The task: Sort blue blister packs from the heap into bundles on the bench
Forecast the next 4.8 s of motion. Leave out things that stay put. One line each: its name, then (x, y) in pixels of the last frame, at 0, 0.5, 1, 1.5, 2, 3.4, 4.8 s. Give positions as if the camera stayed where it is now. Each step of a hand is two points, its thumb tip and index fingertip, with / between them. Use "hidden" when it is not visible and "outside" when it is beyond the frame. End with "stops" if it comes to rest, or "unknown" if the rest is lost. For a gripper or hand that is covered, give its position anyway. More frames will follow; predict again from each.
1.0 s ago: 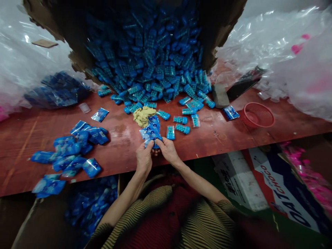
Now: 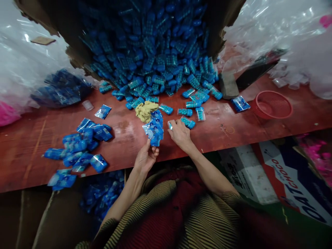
blue printed plastic sleeve: (155, 141) (153, 139) (152, 139) (151, 138) (156, 138) stops
small blue pack with teal dots: (171, 126) (174, 127) (165, 139) (166, 138) (165, 139) (159, 135) (159, 136)
left hand: (151, 137)/(152, 144) (150, 140)/(151, 143) (149, 137)/(151, 141) (146, 136)/(148, 139) (150, 136)/(150, 138) (160, 137)/(165, 132) (162, 137)/(165, 133)
right hand: (169, 130)/(170, 125) (173, 129)/(172, 122) (165, 139)/(162, 134) (165, 138)/(162, 133) (163, 139)/(160, 133) (162, 149)/(153, 124) (163, 146)/(156, 123)

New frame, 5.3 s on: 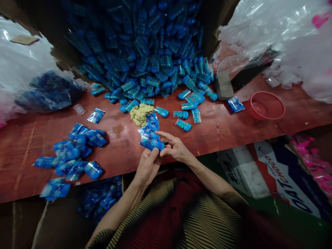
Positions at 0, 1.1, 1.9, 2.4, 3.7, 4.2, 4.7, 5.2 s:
blue printed plastic sleeve: (152, 144) (147, 144) (147, 143) (149, 145) (149, 145) (148, 145) (149, 147) (85, 155)
small blue pack with teal dots: (154, 144) (149, 144) (149, 143) (151, 145) (150, 146) (149, 146) (149, 147) (86, 155)
left hand: (160, 148)/(164, 144) (152, 146)/(154, 142) (147, 142)/(148, 138) (149, 145)/(152, 140) (153, 146)/(152, 143) (151, 145)/(150, 140) (154, 147)/(152, 143) (78, 155)/(48, 156)
right hand: (156, 154)/(153, 132) (156, 149)/(150, 137) (154, 148)/(151, 138) (153, 150)/(150, 137) (157, 145)/(154, 141) (157, 146)/(155, 145) (154, 146)/(152, 142) (143, 121)/(143, 114)

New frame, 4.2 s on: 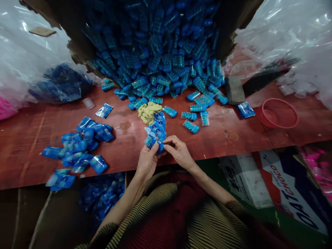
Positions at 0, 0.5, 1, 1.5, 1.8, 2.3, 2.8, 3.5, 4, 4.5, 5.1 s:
blue printed plastic sleeve: (154, 144) (155, 146) (92, 148) (95, 149) stops
small blue pack with teal dots: (155, 145) (155, 146) (92, 148) stops
blue printed plastic sleeve: hidden hidden hidden hidden (155, 136) (155, 136) (154, 136) (155, 139) (153, 139) (157, 143) (158, 141)
left hand: (160, 143)/(158, 139) (163, 145)/(160, 141) (86, 148)/(58, 146) (146, 138)/(144, 130) (157, 142)/(151, 131) (155, 114)/(150, 103) (143, 132)/(143, 128) (152, 146)/(153, 142) (154, 140)/(153, 137) (156, 140)/(155, 140) (158, 138)/(158, 139)
right hand: (164, 145)/(162, 144) (162, 145)/(160, 141) (152, 119)/(151, 112) (152, 120)/(149, 116) (159, 137)/(157, 133) (157, 138)/(156, 131) (158, 136)/(156, 129) (159, 136)/(158, 134) (157, 139)/(154, 134) (157, 138)/(159, 142) (160, 136)/(161, 142)

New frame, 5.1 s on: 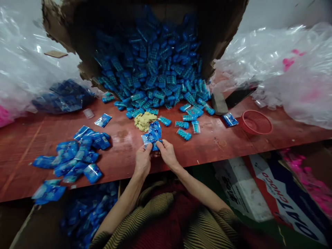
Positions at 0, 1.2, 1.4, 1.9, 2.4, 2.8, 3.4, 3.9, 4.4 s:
small blue pack with teal dots: (164, 120) (162, 120) (162, 126) (164, 147) (165, 149) (167, 150) (167, 148) (166, 151) (164, 152)
left hand: (154, 143)/(154, 145) (152, 146)/(150, 151) stops
right hand: (156, 142)/(157, 147) (159, 124)/(159, 119) (162, 122)/(160, 120) (166, 149)/(160, 143) (165, 153)/(159, 145) (167, 153)/(160, 147) (167, 153)/(164, 143) (167, 155)/(163, 146) (167, 157)/(161, 150)

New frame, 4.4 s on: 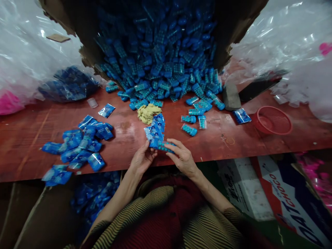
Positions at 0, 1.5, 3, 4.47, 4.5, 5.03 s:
left hand: (151, 140)/(150, 144) (155, 139)/(157, 137) (166, 144)/(172, 146) (165, 141)/(166, 140) stops
right hand: (169, 153)/(163, 145) (164, 151)/(162, 139) (165, 152)/(163, 137) (167, 147)/(166, 142) (166, 147)/(165, 143) (164, 147)/(165, 137)

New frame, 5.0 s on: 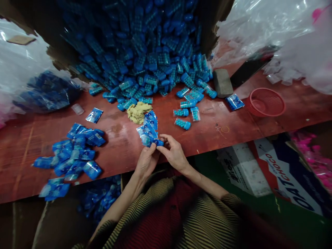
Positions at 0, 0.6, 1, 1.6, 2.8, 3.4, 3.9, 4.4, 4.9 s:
blue printed plastic sleeve: (153, 142) (154, 144) (155, 145) (129, 143) (92, 161) stops
small blue pack with teal dots: (155, 142) (156, 145) (157, 145) (129, 143) (93, 161) stops
blue printed plastic sleeve: hidden hidden hidden (148, 134) (148, 137) (145, 135) (149, 137) (153, 138) (153, 138)
left hand: (157, 142)/(159, 140) (157, 143)/(159, 141) (158, 143)/(161, 138) (118, 143)/(129, 140) (138, 139)/(138, 136) (146, 138)/(146, 138) (149, 136)/(148, 138) (154, 137)/(152, 138) (151, 137)/(151, 138)
right hand: (158, 147)/(158, 136) (159, 152)/(156, 132) (159, 151)/(157, 132) (154, 152)/(151, 136) (151, 136)/(151, 134) (149, 138)/(147, 131) (150, 136)/(151, 140) (154, 135)/(156, 139) (156, 134)/(156, 139)

